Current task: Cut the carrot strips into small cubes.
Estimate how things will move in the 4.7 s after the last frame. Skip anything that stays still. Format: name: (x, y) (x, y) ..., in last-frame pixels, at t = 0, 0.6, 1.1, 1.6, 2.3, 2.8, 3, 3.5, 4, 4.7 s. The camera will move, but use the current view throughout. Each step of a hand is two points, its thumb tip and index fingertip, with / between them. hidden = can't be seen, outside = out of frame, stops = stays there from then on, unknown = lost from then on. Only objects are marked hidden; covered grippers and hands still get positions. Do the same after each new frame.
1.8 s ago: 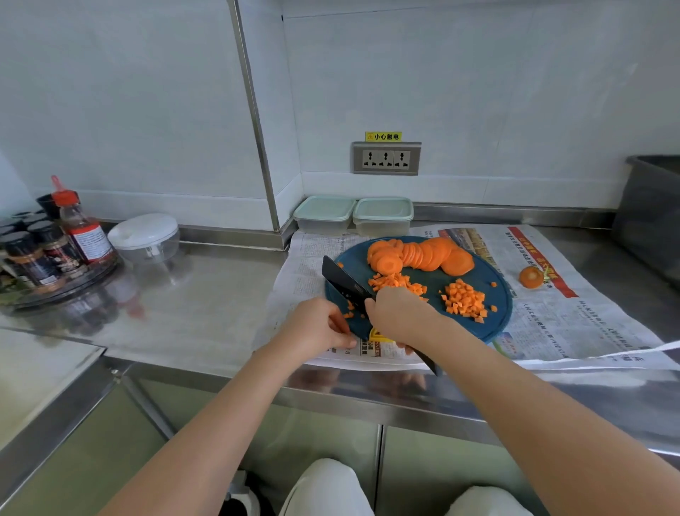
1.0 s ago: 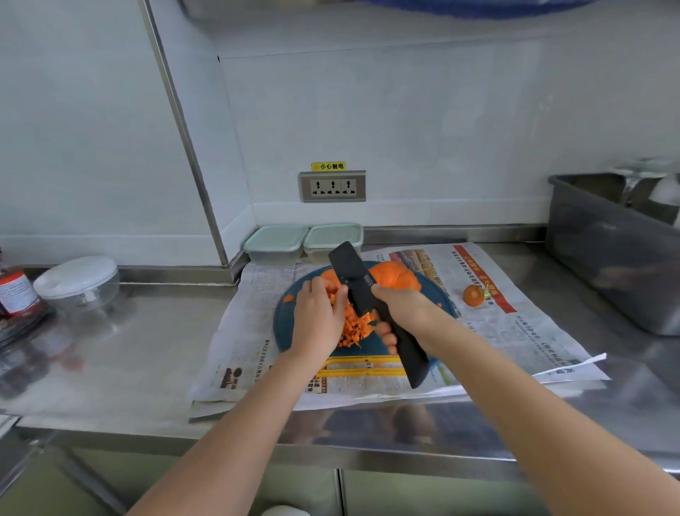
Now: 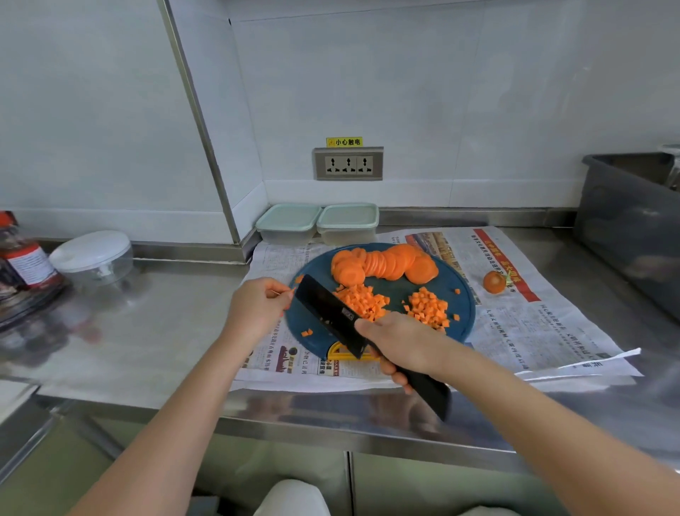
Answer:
black kitchen knife: (356, 333) (365, 321) (353, 327) (344, 331) (332, 329) (355, 306) (408, 277) (445, 279) (465, 273) (470, 264)
pile of diced carrot: (362, 301) (362, 301) (362, 301) (362, 301) (362, 301) (362, 301) (362, 301) (376, 299) (410, 289) (421, 299)
thin carrot strip: (292, 290) (302, 305) (298, 313) (304, 322) (297, 322) (310, 316) hidden hidden hidden hidden
left hand: (291, 291)/(295, 293) (305, 304)/(303, 309) (287, 318)/(289, 312) (308, 328)/(292, 321) (302, 326)/(288, 322) (304, 310)/(309, 303) (343, 287)/(329, 277) (392, 305)/(347, 289) (422, 280)/(386, 276) (387, 292)/(337, 286)
right hand: (360, 318)/(377, 350) (368, 313)/(383, 348) (354, 322)/(368, 358) (348, 319)/(363, 345) (337, 319)/(350, 347) (357, 303)/(368, 327) (408, 274)/(419, 302) (446, 276)/(457, 305) (466, 270)/(477, 300) (473, 262)/(482, 294)

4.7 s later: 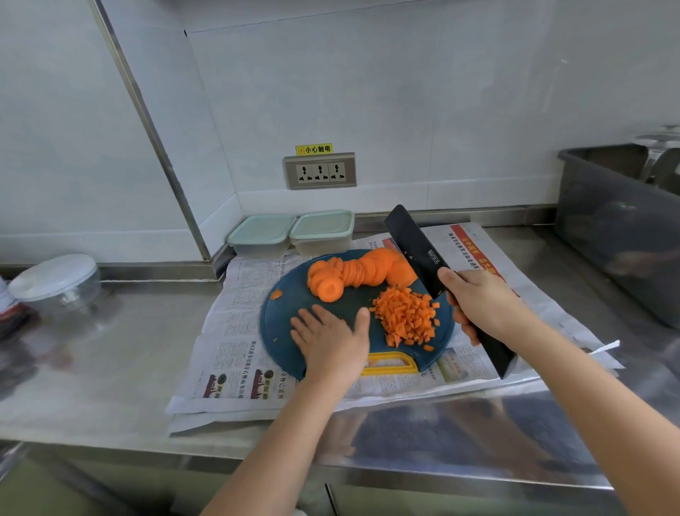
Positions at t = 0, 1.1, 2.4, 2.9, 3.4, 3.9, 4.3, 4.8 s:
black kitchen knife: (438, 273) (372, 254) (364, 257) (347, 281) (327, 330) (333, 336) (343, 342) (342, 339)
stack of carrot slices: (326, 284) (324, 285) (297, 331) stops
left hand: (357, 305)/(307, 301) (331, 292)/(326, 267) (306, 302)/(300, 289) (288, 311)/(284, 302) (299, 330)/(293, 302) (305, 325)/(297, 297) (296, 316)/(300, 300) (278, 294)/(276, 287)
right hand: (441, 270)/(451, 304) (375, 250)/(386, 275) (368, 254)/(379, 280) (350, 272)/(365, 301) (324, 328)/(342, 343) (343, 330)/(344, 337) (345, 333)/(356, 366) (351, 331)/(356, 357)

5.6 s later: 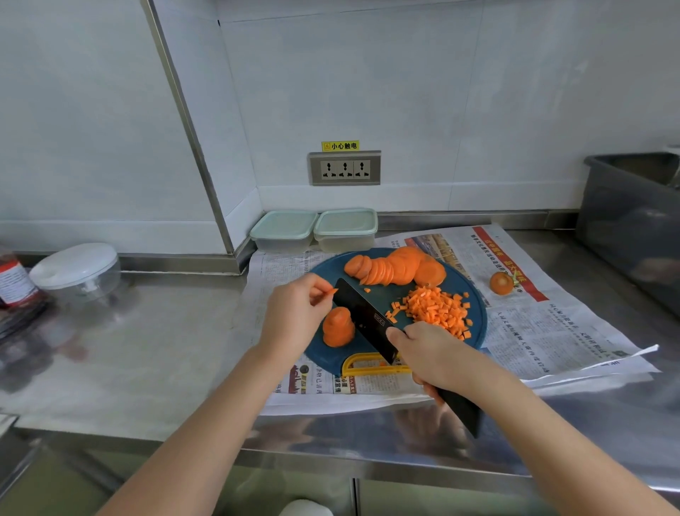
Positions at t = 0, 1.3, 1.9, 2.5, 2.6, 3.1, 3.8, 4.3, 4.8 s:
black kitchen knife: (388, 337) (372, 335) (370, 321) (367, 326) (366, 328) (359, 328) (364, 325) (358, 332) (346, 329)
left hand: (329, 294)/(329, 290) (340, 357)/(338, 319) (339, 350)/(339, 322) (343, 339)/(340, 317) (343, 339)/(341, 320) (343, 339)/(343, 322) (337, 338)/(336, 321) stops
right hand: (389, 327)/(405, 358) (375, 331)/(391, 355) (373, 316)/(390, 343) (369, 322)/(394, 348) (366, 325)/(391, 351) (362, 319)/(370, 341) (366, 310)/(382, 342) (356, 330)/(381, 359) (351, 329)/(367, 354)

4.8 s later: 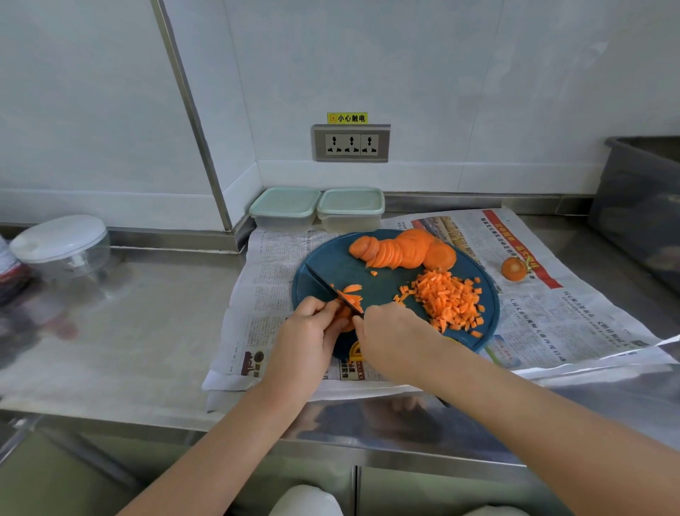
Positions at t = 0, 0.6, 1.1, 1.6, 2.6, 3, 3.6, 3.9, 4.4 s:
black kitchen knife: (354, 312) (372, 311) (373, 316) (360, 314) (367, 310) (362, 313) (355, 314) (351, 314) (356, 307)
right hand: (359, 311)/(376, 338) (375, 299)/(387, 332) (374, 305)/(388, 338) (374, 305)/(374, 326) (368, 294)/(388, 329) (366, 304)/(373, 321) (359, 302)/(372, 330) (352, 307)/(370, 335) (359, 299)/(372, 326)

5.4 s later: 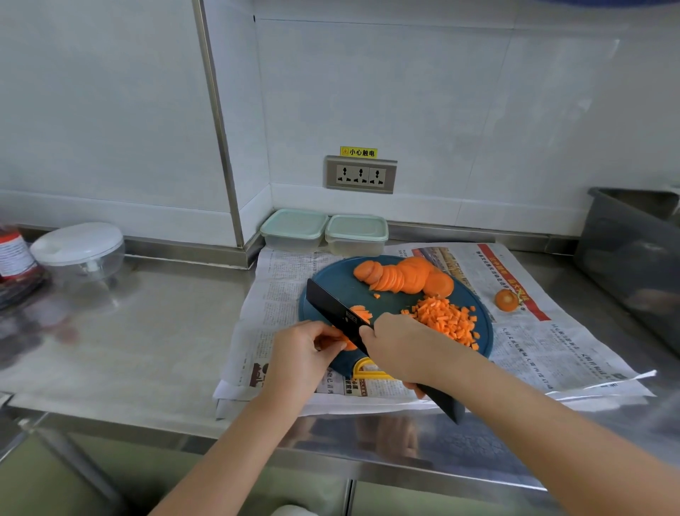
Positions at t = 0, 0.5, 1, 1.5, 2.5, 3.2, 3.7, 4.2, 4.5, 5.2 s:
black kitchen knife: (361, 331) (356, 332) (349, 335) (369, 325) (365, 336) (366, 334) (360, 334) (378, 311) (398, 309) (398, 317)
carrot slice offcut: hidden hidden hidden hidden hidden hidden hidden (327, 344) (324, 317) (323, 302)
left hand: (345, 342)/(345, 334) (344, 341)/(342, 334) (341, 343)/(343, 337) (340, 348)/(343, 338) (344, 347)/(344, 342) (343, 350)/(345, 344) (341, 349)/(346, 342) (342, 357)/(349, 337) (329, 321)/(336, 316) (323, 291)/(325, 295)
right hand: (370, 325)/(369, 330) (362, 327)/(362, 333) (360, 334)/(367, 357) (370, 320)/(385, 348) (377, 327)/(376, 347) (376, 331)/(382, 352) (366, 324)/(373, 334) (377, 305)/(391, 336) (400, 301)/(410, 331) (415, 311)/(411, 309)

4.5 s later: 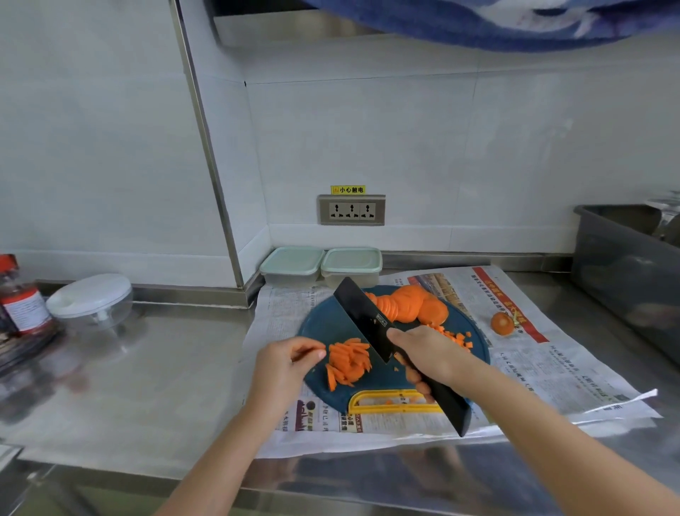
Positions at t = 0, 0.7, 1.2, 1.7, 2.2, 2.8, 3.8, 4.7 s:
black kitchen knife: (388, 340) (392, 347) (393, 348) (398, 341) (380, 330) (374, 330) (367, 326) (378, 309)
carrot slice offcut: (318, 352) (320, 336) (319, 332) (325, 332) (344, 329) (344, 332) (344, 333) (347, 328)
left hand: (323, 356)/(329, 350) (319, 325)/(321, 329) (319, 332)/(316, 328) (325, 327)/(323, 328) (342, 330)/(338, 326) (341, 331)/(340, 332) (339, 335)/(339, 333) (340, 330)/(337, 311)
right hand: (389, 332)/(400, 362) (407, 341)/(405, 338) (395, 338)/(404, 358) (399, 331)/(413, 359) (377, 318)/(391, 347) (373, 322)/(386, 348) (365, 317)/(375, 338) (375, 301)/(390, 325)

